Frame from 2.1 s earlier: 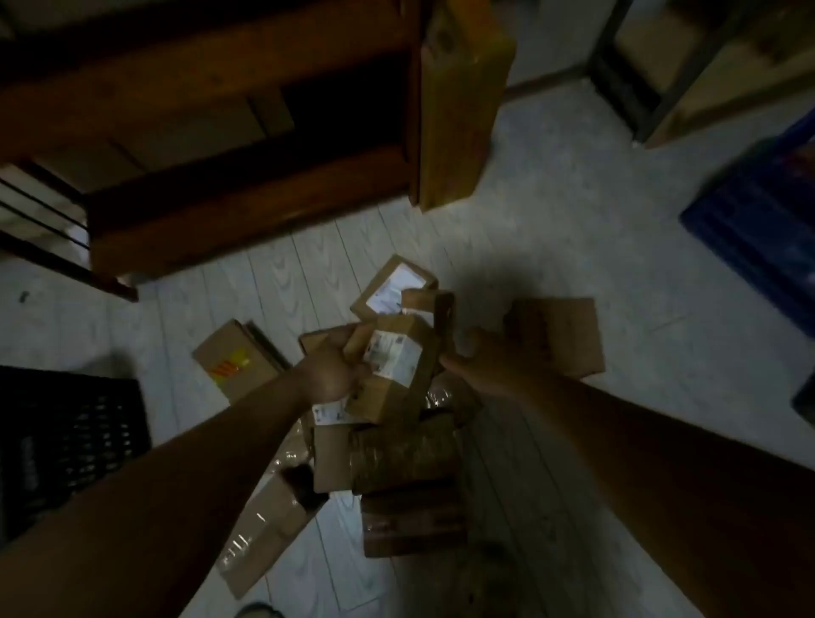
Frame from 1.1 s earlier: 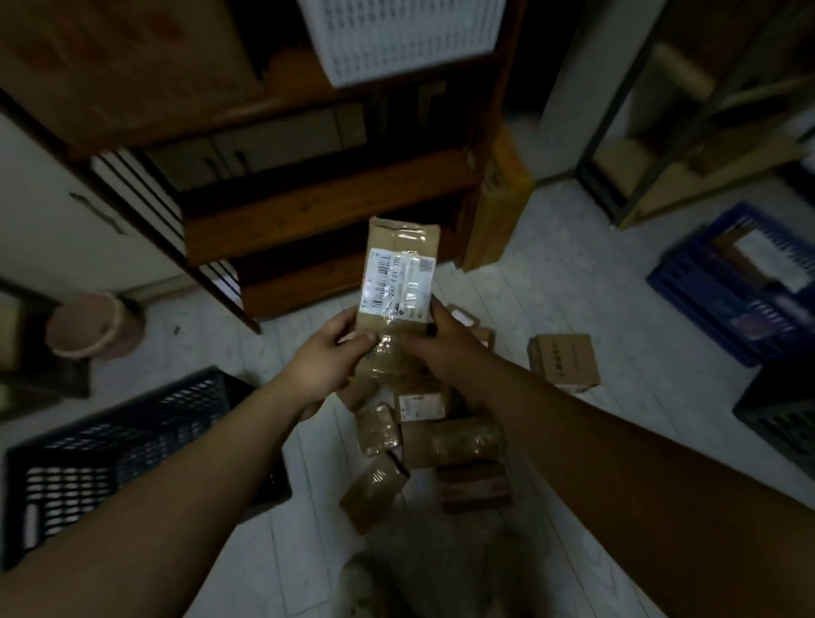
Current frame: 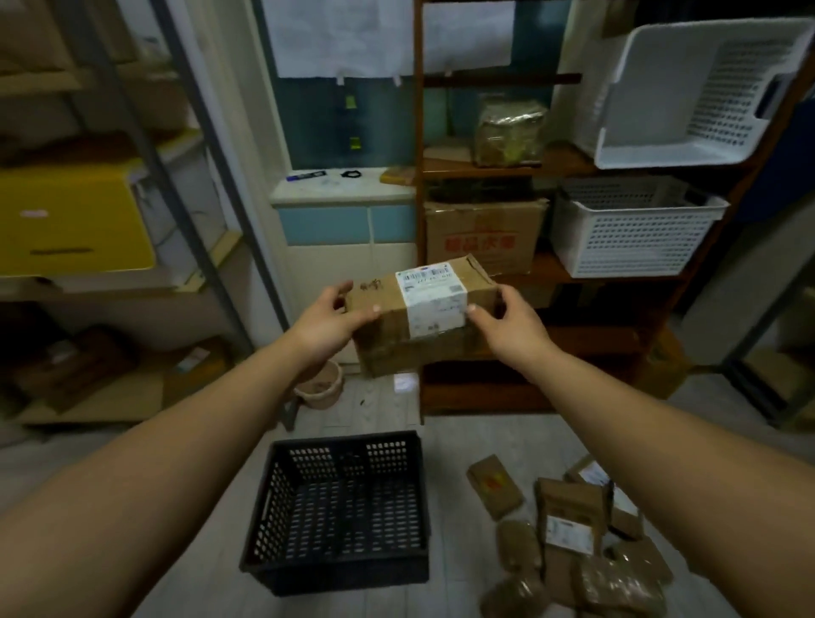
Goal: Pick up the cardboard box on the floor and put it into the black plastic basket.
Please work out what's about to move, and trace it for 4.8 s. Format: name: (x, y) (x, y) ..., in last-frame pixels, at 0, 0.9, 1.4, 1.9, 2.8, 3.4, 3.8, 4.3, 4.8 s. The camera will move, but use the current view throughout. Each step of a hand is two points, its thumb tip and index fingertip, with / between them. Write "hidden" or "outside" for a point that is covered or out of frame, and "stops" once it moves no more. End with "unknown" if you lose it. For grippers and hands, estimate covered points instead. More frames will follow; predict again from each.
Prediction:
narrow taped cardboard box with white label: (423, 312) (311, 388) (321, 463) (323, 489) stops
left hand: (382, 306)/(354, 282) (286, 386)/(281, 371) (301, 469)/(293, 442) (310, 500)/(309, 483) (306, 512)/(309, 482) (309, 488)/(305, 466) (303, 431)/(300, 410) (441, 394)/(442, 345) outside
right hand: (468, 302)/(483, 280) (330, 384)/(340, 367) (341, 467)/(347, 446) (342, 496)/(350, 474) (348, 492)/(347, 487) (337, 477)/(345, 471) (375, 421)/(396, 404) (575, 441)/(612, 403) outside

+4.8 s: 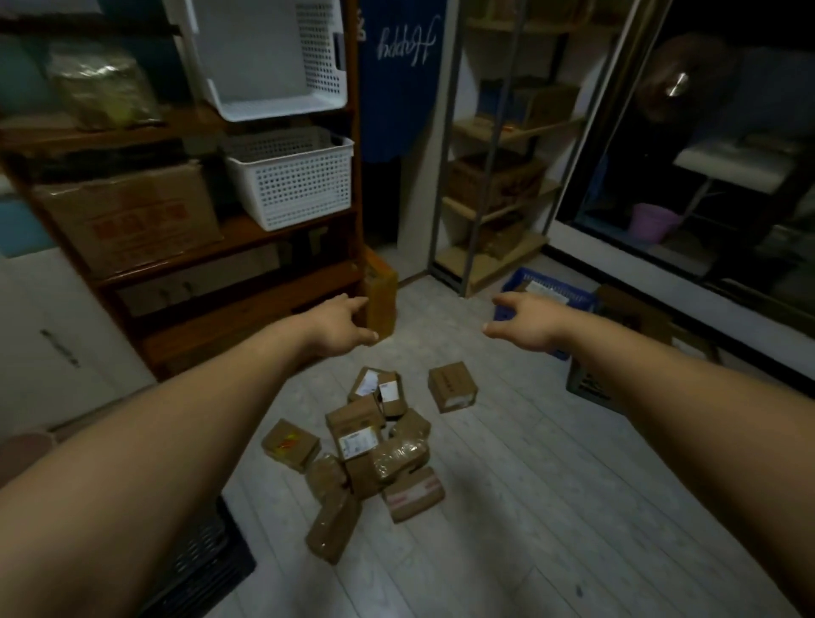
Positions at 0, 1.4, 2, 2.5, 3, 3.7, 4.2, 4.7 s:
square cardboard box with printed Chinese characters: (452, 386) (452, 386) (451, 380) (432, 309) (393, 250) (120, 386) outside outside
left hand: (379, 331)/(367, 293) (451, 353)/(434, 351) (452, 391)/(440, 394) (431, 321)/(417, 316) (399, 273)/(370, 264) (53, 408)/(29, 394) outside outside
right hand: (478, 322)/(492, 293) (485, 340)/(483, 333) (464, 386)/(470, 379) (454, 315)/(455, 307) (431, 260)/(425, 242) (171, 351)/(163, 326) outside outside

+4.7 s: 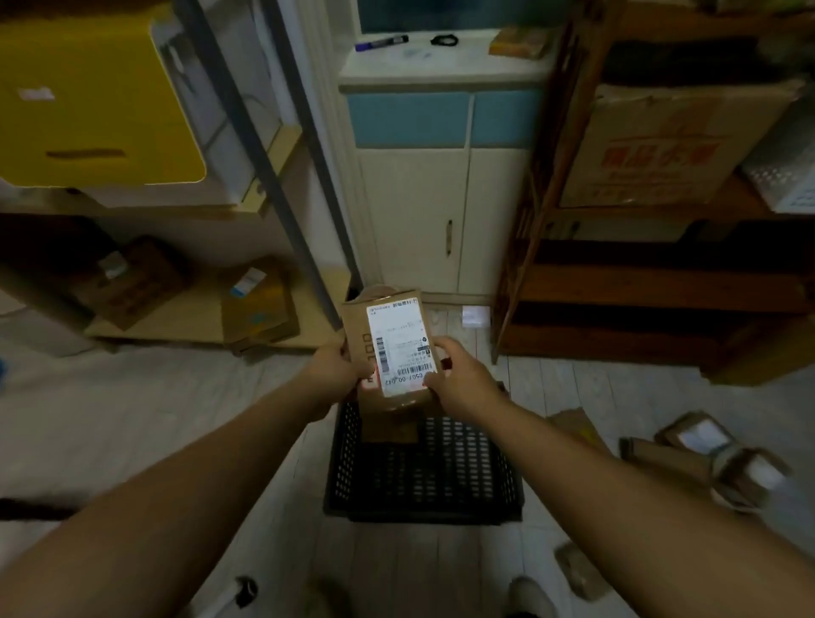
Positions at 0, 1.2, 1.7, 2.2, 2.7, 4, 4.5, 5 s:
square cardboard box with printed Chinese characters: (392, 352) (383, 470) (373, 473) stops
left hand: (371, 370)/(364, 336) (378, 488)/(379, 457) (370, 479)/(370, 447) (366, 469)/(355, 427) (589, 530)/(565, 426) outside (778, 523)/(772, 513) (716, 553)/(707, 551)
right hand: (425, 371)/(425, 336) (385, 490)/(396, 474) (390, 478)/(400, 469) (458, 450)/(463, 437) outside outside outside (741, 567)/(744, 559)

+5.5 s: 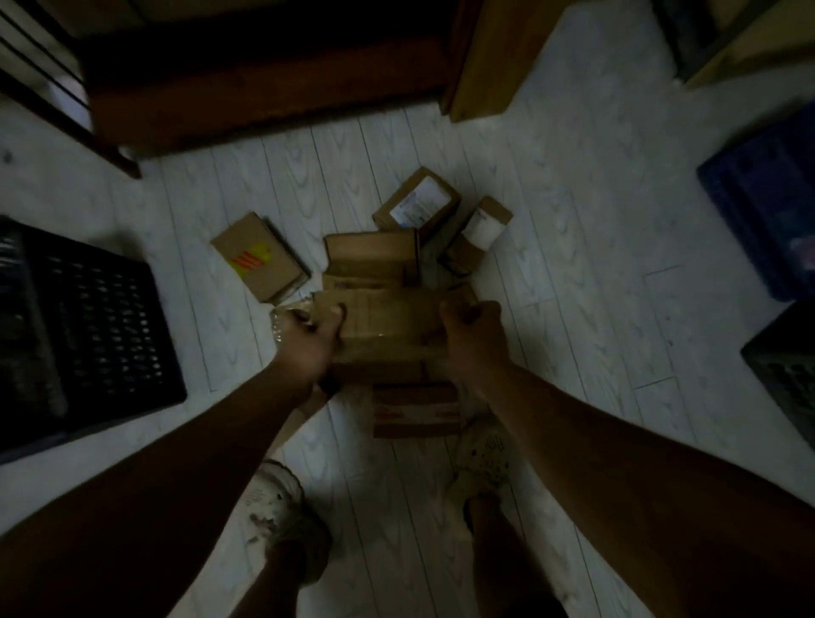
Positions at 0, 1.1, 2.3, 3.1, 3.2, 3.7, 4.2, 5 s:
crumpled cardboard box wrapped in shiny tape: (388, 326) hidden hidden outside outside outside outside outside

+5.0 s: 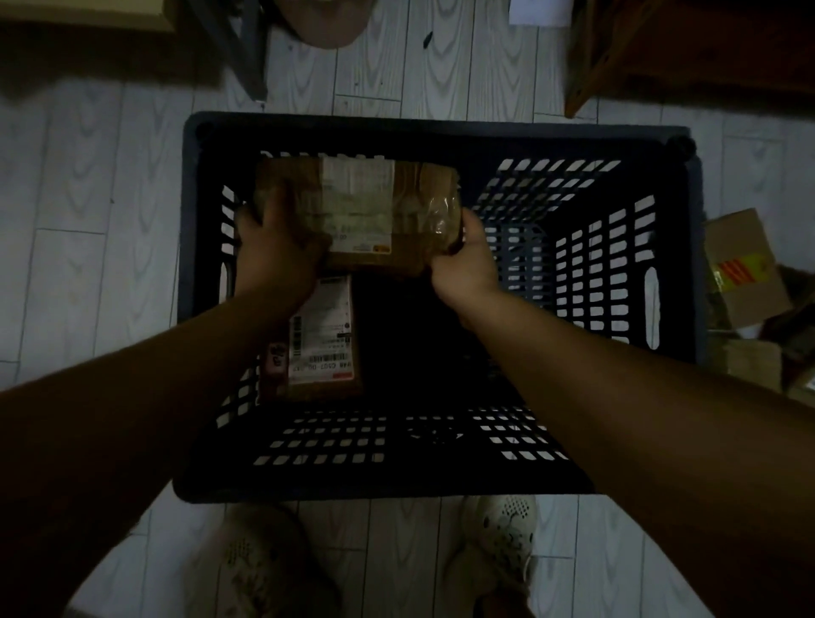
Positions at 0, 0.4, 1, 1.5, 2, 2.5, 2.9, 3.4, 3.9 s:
crumpled cardboard box wrapped in shiny tape: (359, 214) (353, 223) (348, 240) (345, 234) (354, 237) stops
left hand: (319, 230)/(282, 174) (316, 243)/(269, 189) (345, 279)/(325, 245) (338, 274)/(309, 229) (324, 364)/(310, 281) unknown
right hand: (419, 244)/(442, 207) (426, 252)/(436, 214) (418, 256)/(430, 222) (388, 269)/(436, 234) (337, 378)/(346, 368) unknown

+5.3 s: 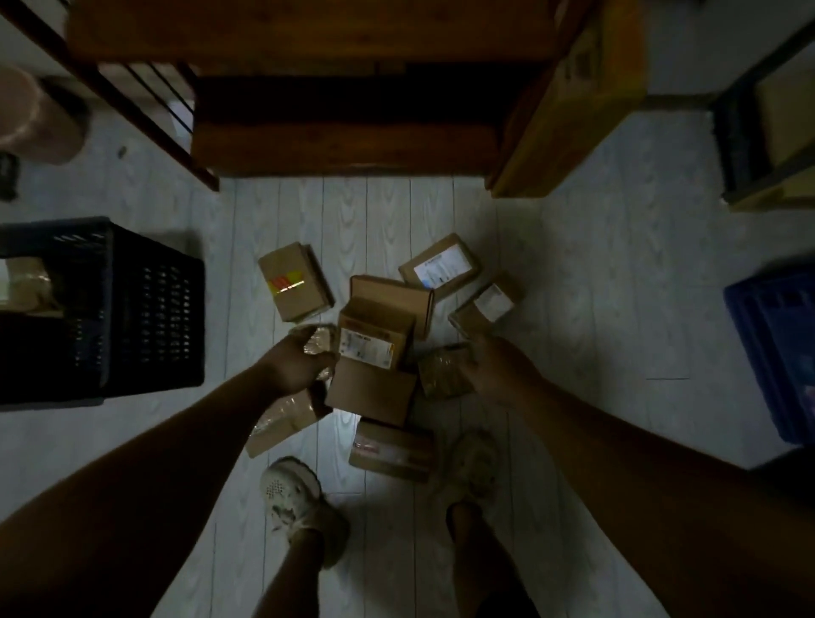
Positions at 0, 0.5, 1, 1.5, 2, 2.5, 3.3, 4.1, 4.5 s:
cardboard box with handwriting and white label: (372, 339) (372, 336) (329, 315) hidden hidden hidden hidden outside outside
left hand: (341, 355)/(346, 349) (371, 302)/(345, 304) (283, 292)/(276, 294) unknown
right hand: (454, 356)/(458, 344) (399, 316)/(407, 323) (356, 287)/(372, 279) unknown

